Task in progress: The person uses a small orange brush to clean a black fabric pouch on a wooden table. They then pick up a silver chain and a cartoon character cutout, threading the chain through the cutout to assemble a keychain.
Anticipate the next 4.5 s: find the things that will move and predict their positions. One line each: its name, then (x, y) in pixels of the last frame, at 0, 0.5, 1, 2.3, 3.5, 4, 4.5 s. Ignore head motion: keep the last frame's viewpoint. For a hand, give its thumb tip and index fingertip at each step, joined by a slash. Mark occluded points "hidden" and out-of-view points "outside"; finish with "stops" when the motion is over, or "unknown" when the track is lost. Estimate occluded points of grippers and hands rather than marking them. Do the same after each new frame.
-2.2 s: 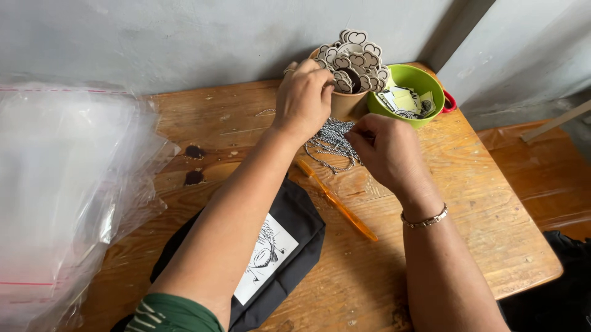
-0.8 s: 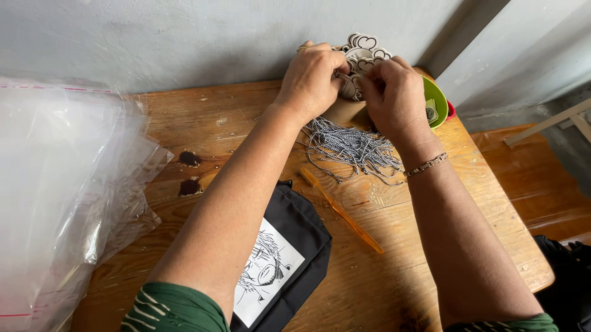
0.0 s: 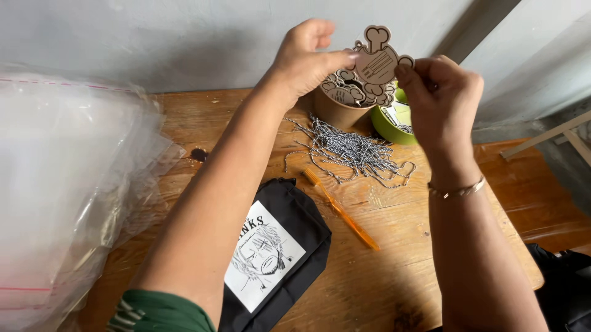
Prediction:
black fabric pouch with white print: (266, 253) (266, 253) (266, 253) (267, 250) (263, 255) (262, 252) (256, 261)
cartoon skull-and-crossbones cutout: (376, 65) (281, 160) (251, 184) (261, 229) (269, 235) (266, 229) (267, 228)
left hand: (358, 58)/(335, 25) (271, 141)/(278, 135) (249, 163)/(249, 155) (270, 196)/(274, 184) (283, 202)/(273, 184) (281, 195)/(274, 191) (274, 193)/(274, 190)
right hand: (400, 67)/(402, 79) (308, 173)/(301, 166) (321, 158)/(306, 148) (301, 203)/(304, 190) (291, 202)/(287, 180) (293, 198)/(290, 177) (289, 208)/(285, 185)

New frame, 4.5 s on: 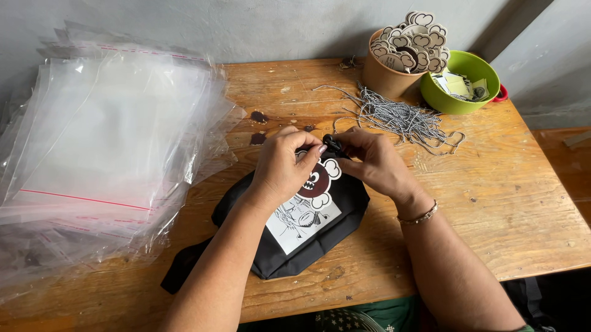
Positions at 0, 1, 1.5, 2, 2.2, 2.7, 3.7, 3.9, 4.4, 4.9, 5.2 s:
cartoon skull-and-crossbones cutout: (313, 180) (318, 192) (325, 193) (320, 185) (317, 183) (314, 182) (308, 176) (298, 172) (290, 177) (302, 179) (283, 171)
left hand: (320, 149)/(320, 146) (332, 156)/(331, 154) (340, 161)/(330, 163) (329, 153)/(328, 156) (320, 153)/(320, 155) (315, 153)/(315, 156) (309, 156)/(307, 159) (301, 155)/(301, 156) (296, 158)/(293, 158) (309, 157)/(306, 157) (295, 152)/(293, 151)
right hand: (332, 165)/(329, 145) (332, 141)/(329, 148) (335, 143)/(331, 150) (334, 141)/(332, 147) (331, 142)/(330, 143) (325, 161)/(326, 152) (327, 166)/(326, 154) (329, 165)/(329, 154) (326, 166)/(329, 154) (324, 168)/(324, 149) (335, 156)/(337, 144)

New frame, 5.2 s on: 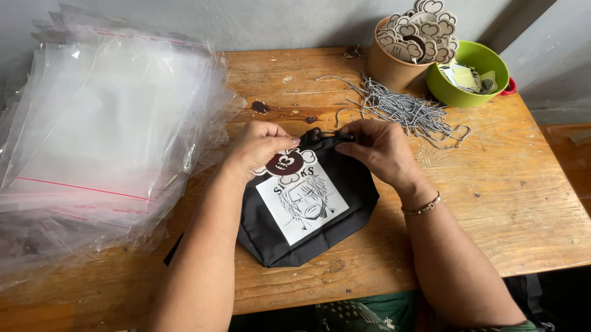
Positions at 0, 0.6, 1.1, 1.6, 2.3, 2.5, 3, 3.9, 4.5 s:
cartoon skull-and-crossbones cutout: (284, 163) (302, 171) (307, 173) (306, 174) (303, 174) stops
left hand: (296, 144)/(295, 143) (311, 145)/(307, 144) (315, 149)/(315, 147) (316, 148)/(315, 146) (313, 152)/(312, 149) (311, 150)/(309, 148) (311, 152)/(310, 149) (311, 150)/(310, 148) (311, 144)/(308, 145)
right hand: (337, 148)/(339, 136) (342, 143)/(336, 125) (325, 152)/(322, 147) (323, 149)/(321, 145) (318, 147)/(315, 143) stops

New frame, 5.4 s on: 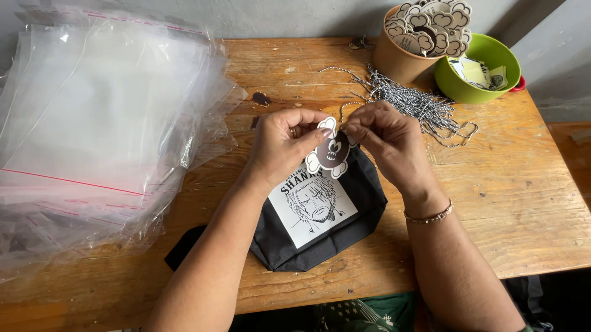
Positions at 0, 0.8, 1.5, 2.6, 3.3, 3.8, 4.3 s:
cartoon skull-and-crossbones cutout: (332, 149) (334, 135) (333, 138) (344, 126) (336, 141) (342, 143) (342, 139)
left hand: (328, 131)/(330, 117) (320, 124)/(318, 108) (325, 129)/(327, 122) (334, 134)/(342, 137) (337, 135)/(342, 133) (333, 135)/(339, 121) (336, 134)/(342, 127)
right hand: (346, 125)/(346, 129) (353, 121)/(356, 119) (343, 127)/(343, 123) (345, 135)/(353, 138) (346, 131)/(353, 133) (354, 130)/(356, 129) (349, 133)/(355, 139)

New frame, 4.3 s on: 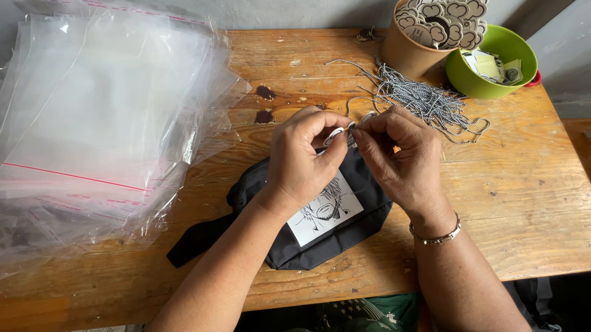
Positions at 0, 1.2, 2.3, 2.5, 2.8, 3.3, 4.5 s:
cartoon skull-and-crossbones cutout: (348, 135) (356, 133) (354, 158) (352, 159) (354, 160) (340, 153) (349, 173)
silver ball chain: hidden (362, 166) (373, 180) (368, 176) (374, 178) (347, 135) (365, 127)
left hand: (342, 130)/(348, 122) (352, 136)/(362, 124) (350, 139)/(354, 134) (356, 137)/(360, 134) (348, 130)/(353, 134) (325, 111)/(329, 117) (329, 140)/(332, 129)
right hand: (355, 128)/(362, 135) (358, 127)/(367, 122) (356, 139)/(358, 136) (355, 138)/(357, 133) (353, 144)/(359, 129) (371, 146)/(361, 144) (358, 133)/(363, 135)

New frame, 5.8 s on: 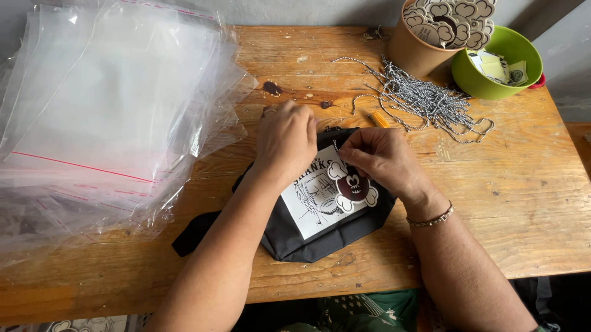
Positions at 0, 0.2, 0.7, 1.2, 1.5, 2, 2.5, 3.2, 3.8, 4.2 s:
black fabric pouch with white print: (318, 198) (320, 197) (326, 198) (325, 201) (326, 205) (330, 206) (340, 212) (338, 218) stops
cartoon skull-and-crossbones cutout: (353, 184) (356, 189) (358, 189) (363, 186) (360, 184) (365, 180) (369, 174) (369, 183) (365, 182) (360, 186)
silver ball chain: (336, 149) (338, 160) (340, 162) (354, 141) (354, 140) (356, 138) (357, 134) (357, 143) (353, 144) (353, 158)
left hand: (310, 119)/(312, 128) (322, 126)/(316, 140) (336, 130)/(338, 132) (338, 129)/(337, 133) (337, 135)/(339, 137) (341, 131)/(342, 129) (349, 132)/(348, 132) (353, 143)/(356, 140) (350, 145)/(352, 139) (347, 148)/(349, 141)
right hand: (341, 155)/(345, 158) (342, 164)/(343, 167) (344, 163)/(344, 163) (361, 148)/(364, 148) (362, 145)/(365, 148) (362, 142)/(365, 143) (363, 135)/(367, 138) (359, 148)/(363, 149) (358, 146)/(360, 147) (351, 151)/(351, 151)

